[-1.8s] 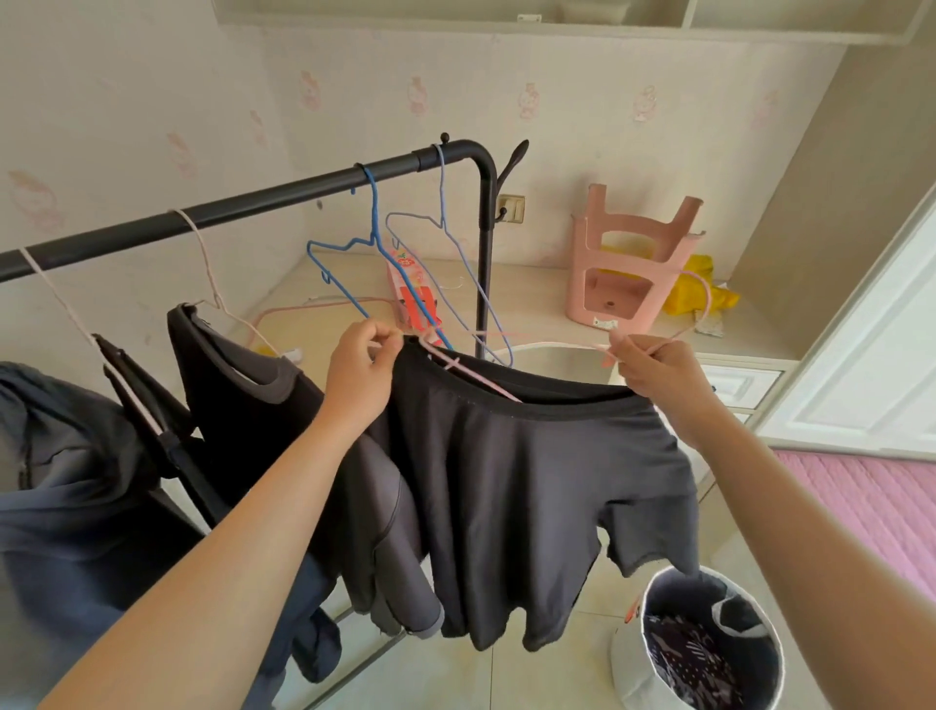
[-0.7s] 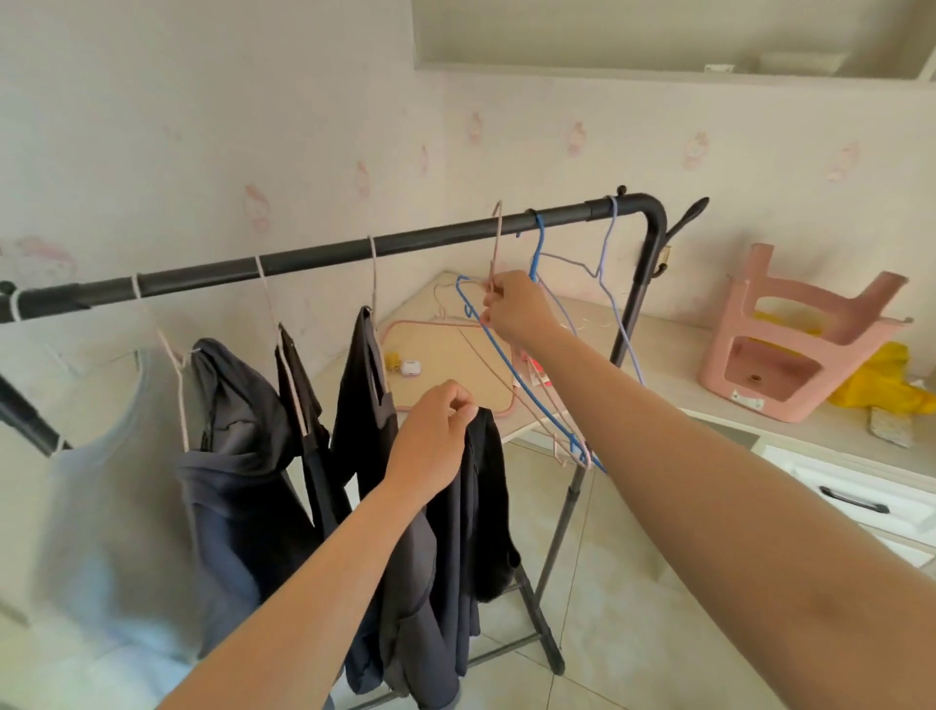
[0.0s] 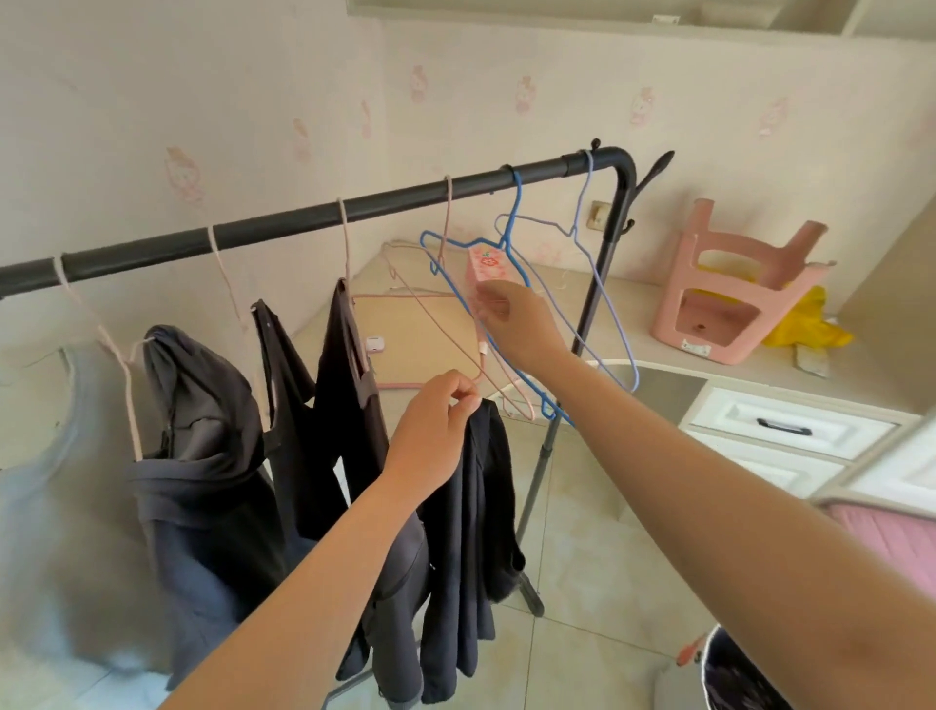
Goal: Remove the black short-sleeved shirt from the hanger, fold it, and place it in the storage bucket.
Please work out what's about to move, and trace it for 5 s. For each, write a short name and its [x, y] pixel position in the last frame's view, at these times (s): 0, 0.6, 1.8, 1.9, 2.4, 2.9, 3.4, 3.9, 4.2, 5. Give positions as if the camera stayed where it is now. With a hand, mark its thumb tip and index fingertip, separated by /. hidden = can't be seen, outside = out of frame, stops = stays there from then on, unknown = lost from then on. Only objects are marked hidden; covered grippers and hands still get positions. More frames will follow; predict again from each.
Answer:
black short-sleeved shirt: [468, 542] [675, 674] hidden hidden hidden hidden outside outside outside outside
left hand: [472, 391]/[475, 404] [755, 508]/[758, 520] outside outside outside outside outside outside outside outside
right hand: [489, 312]/[479, 290] [757, 660]/[735, 643] unknown

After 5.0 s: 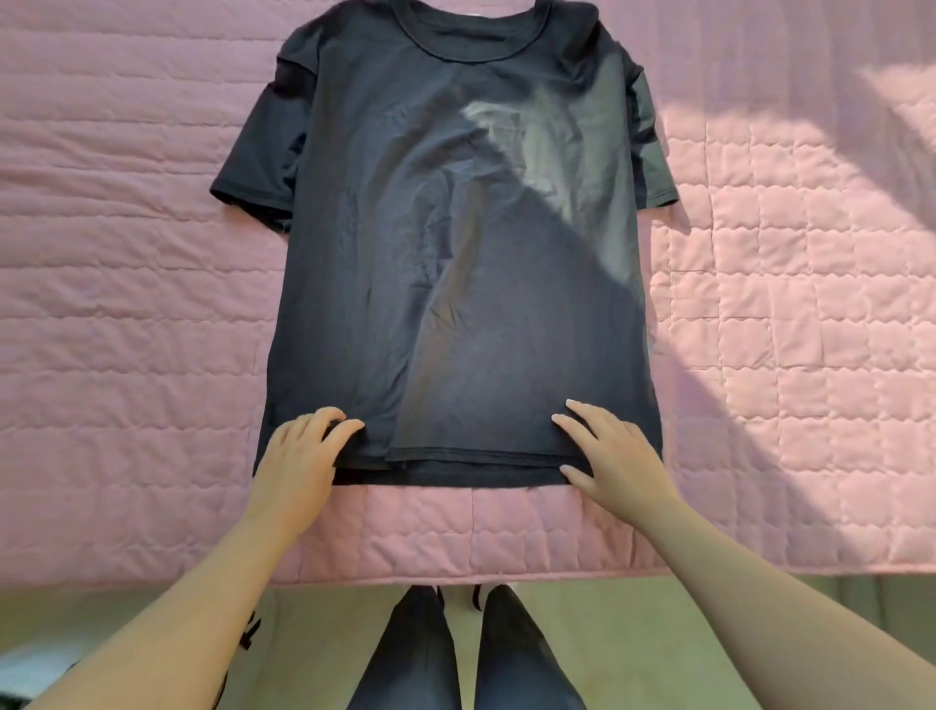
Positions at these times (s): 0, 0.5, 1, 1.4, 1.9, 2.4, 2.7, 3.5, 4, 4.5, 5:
black short-sleeved shirt: [461, 242] [458, 252] [453, 257] [463, 287] [466, 297] [466, 297] [461, 294] [426, 277] [415, 270] [410, 267] [407, 269]
left hand: [308, 480]/[346, 430] [235, 492]/[269, 466] [213, 500]/[233, 473] [238, 578]/[267, 542] [291, 433]/[289, 404] [250, 268]/[247, 256] [254, 202]/[243, 200] [150, 170]/[131, 193] [189, 194]/[164, 146] [169, 218]/[178, 218] [178, 216]/[160, 241]
right hand: [572, 480]/[564, 427] [673, 492]/[653, 477] [706, 486]/[683, 457] [709, 528]/[685, 515] [580, 415]/[554, 392] [376, 236]/[357, 217] [325, 144]/[300, 122] [256, 149]/[251, 101] [232, 131]/[168, 115] [186, 172]/[150, 203] [161, 103]/[144, 111]

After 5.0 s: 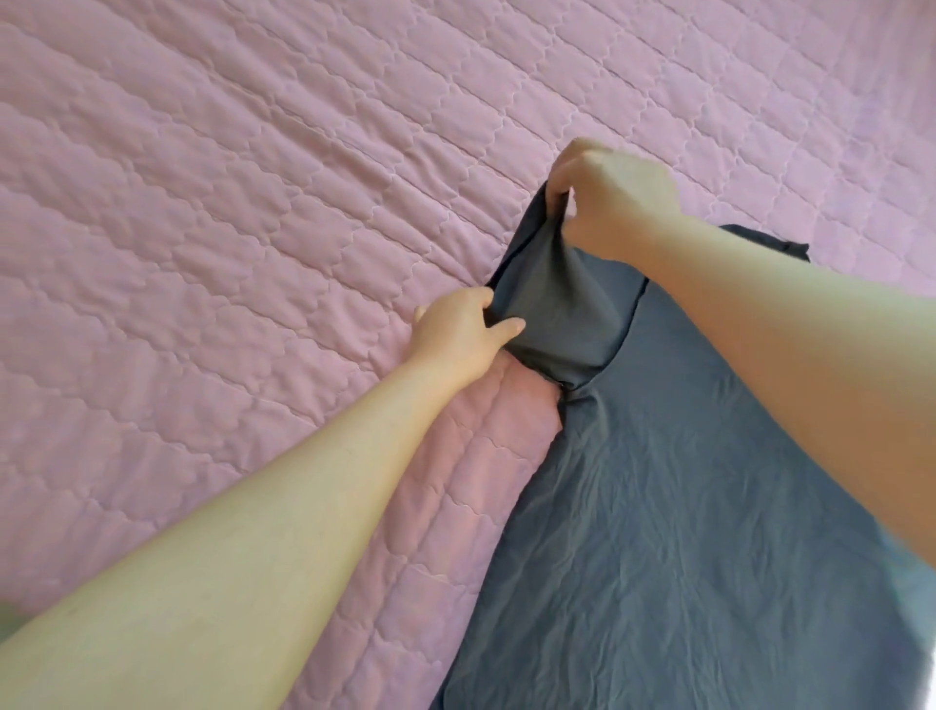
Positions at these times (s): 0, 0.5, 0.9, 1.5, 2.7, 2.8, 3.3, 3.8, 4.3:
black short-sleeved shirt: [724, 505] [720, 506] [721, 497] [727, 500] [774, 583] [774, 583] [789, 596] [825, 611] [827, 596]
left hand: [519, 316]/[485, 332] [524, 289]/[499, 266] [540, 255]/[520, 174] [532, 303]/[519, 304] [566, 688]/[560, 681] outside outside outside outside
right hand: [586, 204]/[552, 195] [602, 276]/[620, 237] [637, 256]/[652, 238] [495, 383]/[576, 306] [785, 469]/[774, 452] [806, 470]/[805, 454] [804, 504]/[767, 488] [659, 671]/[642, 643] [712, 639]/[703, 633]

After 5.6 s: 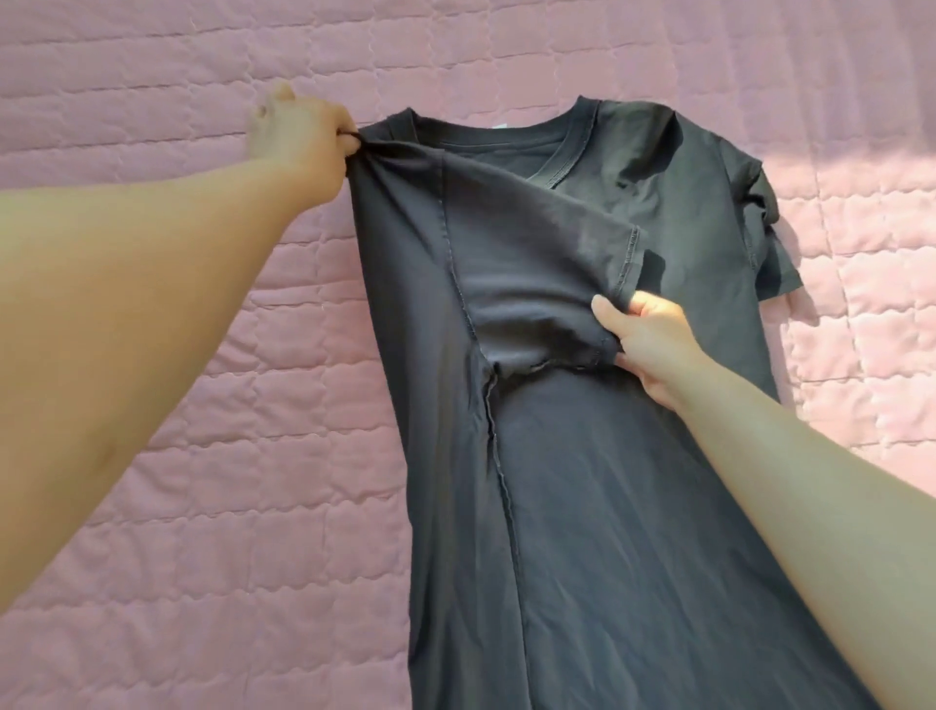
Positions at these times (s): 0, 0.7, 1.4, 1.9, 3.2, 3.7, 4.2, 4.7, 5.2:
black short-sleeved shirt: [585, 410] [576, 415] [567, 405] [580, 420] [739, 439] [576, 433] [547, 417] [552, 436] [554, 439]
left hand: [343, 129]/[346, 127] [472, 451]/[466, 301] [591, 369]/[564, 310] [693, 360]/[685, 283] [586, 215]/[597, 244] [536, 314]/[526, 311] [459, 241]/[457, 254] [526, 401]/[498, 352] [717, 600]/[698, 544]
right hand: [590, 299]/[582, 296] [570, 349]/[574, 333] [752, 272]/[751, 276] outside [732, 216]/[712, 182] [730, 220]/[693, 180] [730, 121]/[712, 104] [635, 364]/[616, 305] [736, 575]/[725, 529]

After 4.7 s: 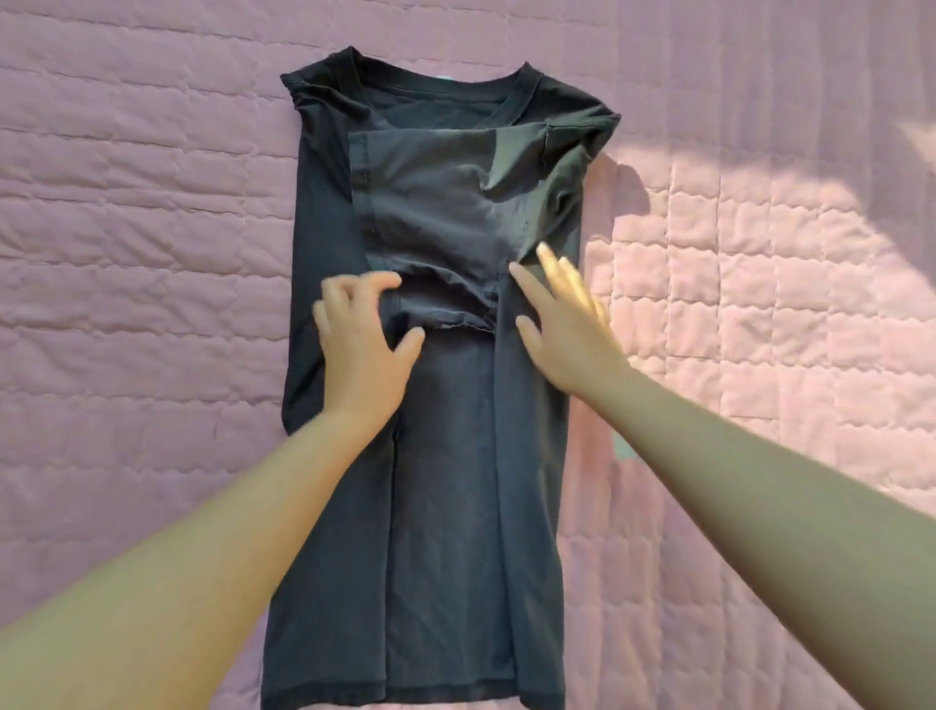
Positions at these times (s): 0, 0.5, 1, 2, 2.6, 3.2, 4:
black short-sleeved shirt: [436, 366] [436, 367] [434, 381] [429, 369] [429, 369] [431, 307] [434, 287]
left hand: [418, 331]/[397, 282] [545, 515]/[546, 473] [506, 669]/[492, 635] [260, 638]/[330, 561] [253, 629]/[362, 600] [303, 397]/[316, 419] [312, 393]/[285, 380]
right hand: [527, 317]/[519, 261] [576, 506]/[577, 468] [535, 593]/[533, 584] [600, 624]/[566, 551] [570, 598]/[479, 572] [532, 427]/[530, 438] [536, 392]/[536, 408]

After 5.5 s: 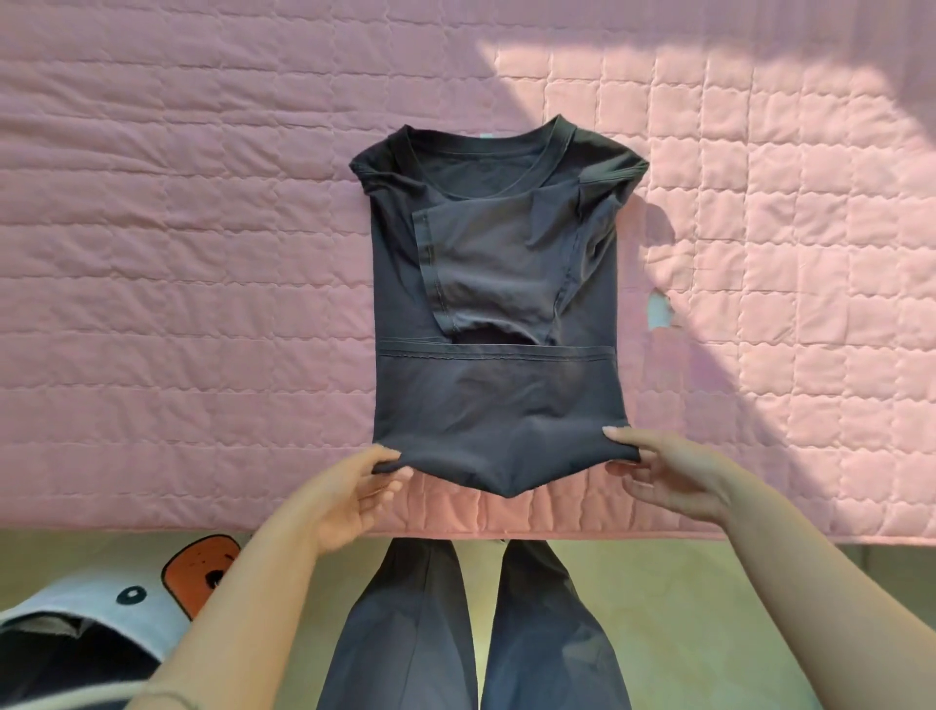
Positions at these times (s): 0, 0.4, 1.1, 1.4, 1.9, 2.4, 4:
black short-sleeved shirt: [497, 307] [500, 219] [497, 223] [497, 225] [467, 278] [274, 490] [175, 597]
left hand: [403, 458]/[406, 465] [369, 197]/[371, 201] [450, 273]/[420, 215] [407, 204]/[367, 212] [353, 260]/[335, 254] [150, 551]/[141, 539] [181, 668]/[180, 671]
right hand: [597, 432]/[596, 436] [664, 194]/[643, 206] [543, 250]/[563, 199] [576, 205]/[617, 232] [565, 233]/[574, 233] [354, 404]/[364, 405] [158, 545]/[157, 521]

